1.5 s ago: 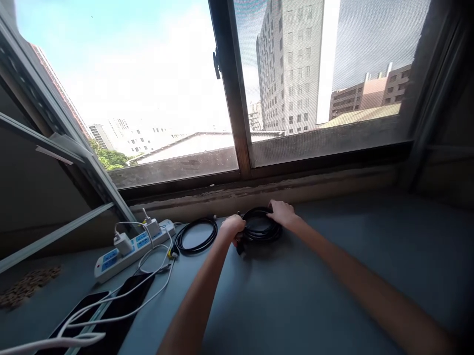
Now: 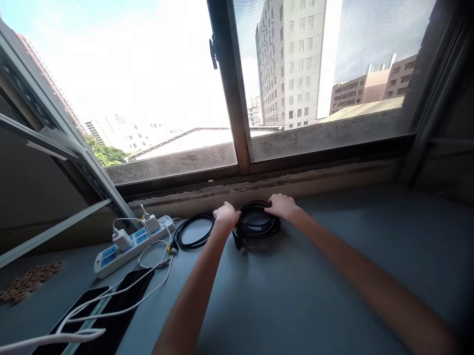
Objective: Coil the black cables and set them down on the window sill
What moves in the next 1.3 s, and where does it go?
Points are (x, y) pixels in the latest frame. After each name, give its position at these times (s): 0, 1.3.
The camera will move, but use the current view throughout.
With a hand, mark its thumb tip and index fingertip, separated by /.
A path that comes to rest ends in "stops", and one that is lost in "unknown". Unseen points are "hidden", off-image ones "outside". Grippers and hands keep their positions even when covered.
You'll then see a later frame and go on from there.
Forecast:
left hand: (243, 211)/(233, 211) (273, 239)/(267, 227)

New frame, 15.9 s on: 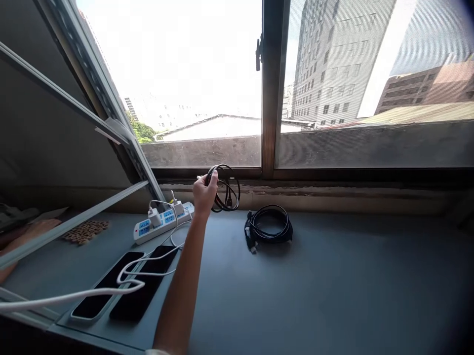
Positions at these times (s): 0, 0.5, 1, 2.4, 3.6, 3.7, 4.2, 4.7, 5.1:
black HDMI cable: (223, 188) (224, 186) (240, 188) (283, 193) (264, 191) (263, 193) (259, 203) (306, 219) (302, 202)
left hand: (216, 173)/(217, 184) (217, 166)/(222, 180) (222, 163)/(233, 178) (199, 158)/(204, 169) (240, 171)/(256, 168) (248, 174)/(263, 171) (271, 183)/(289, 183) (290, 213)/(287, 180) (262, 178)/(266, 195)

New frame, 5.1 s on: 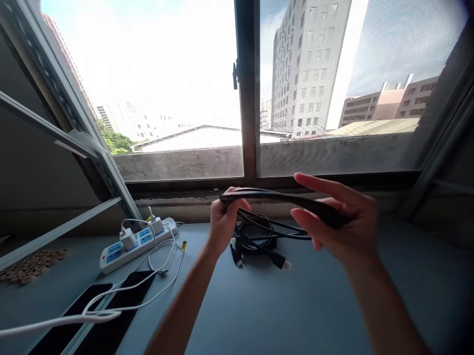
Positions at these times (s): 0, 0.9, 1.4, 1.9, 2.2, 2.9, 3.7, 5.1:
black HDMI cable: (278, 213) (272, 235) (305, 233) (298, 236) (289, 208) (270, 220) (273, 224) (270, 236)
left hand: (242, 190)/(247, 207) (241, 195)/(227, 223) unknown
right hand: (288, 206)/(289, 180) (272, 249)/(296, 261) (295, 214)/(292, 214) (300, 255)/(291, 265) (316, 210)/(320, 222) (284, 193)/(286, 164) (285, 188)/(275, 184) (271, 210)/(283, 236)

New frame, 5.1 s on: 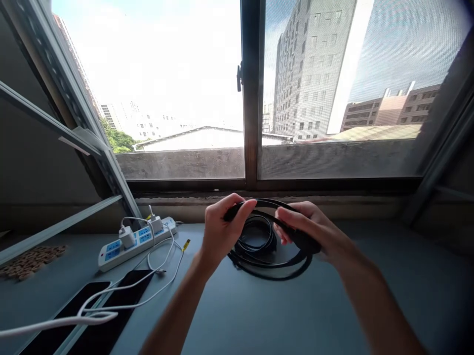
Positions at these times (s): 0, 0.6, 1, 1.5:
black HDMI cable: (271, 238) (257, 233) stops
left hand: (253, 200)/(247, 218) (244, 189)/(238, 213) (240, 220)/(241, 219) (241, 225)/(239, 214)
right hand: (273, 211)/(284, 238) (264, 196)/(258, 186) (261, 212)/(259, 208) (263, 219)/(263, 214)

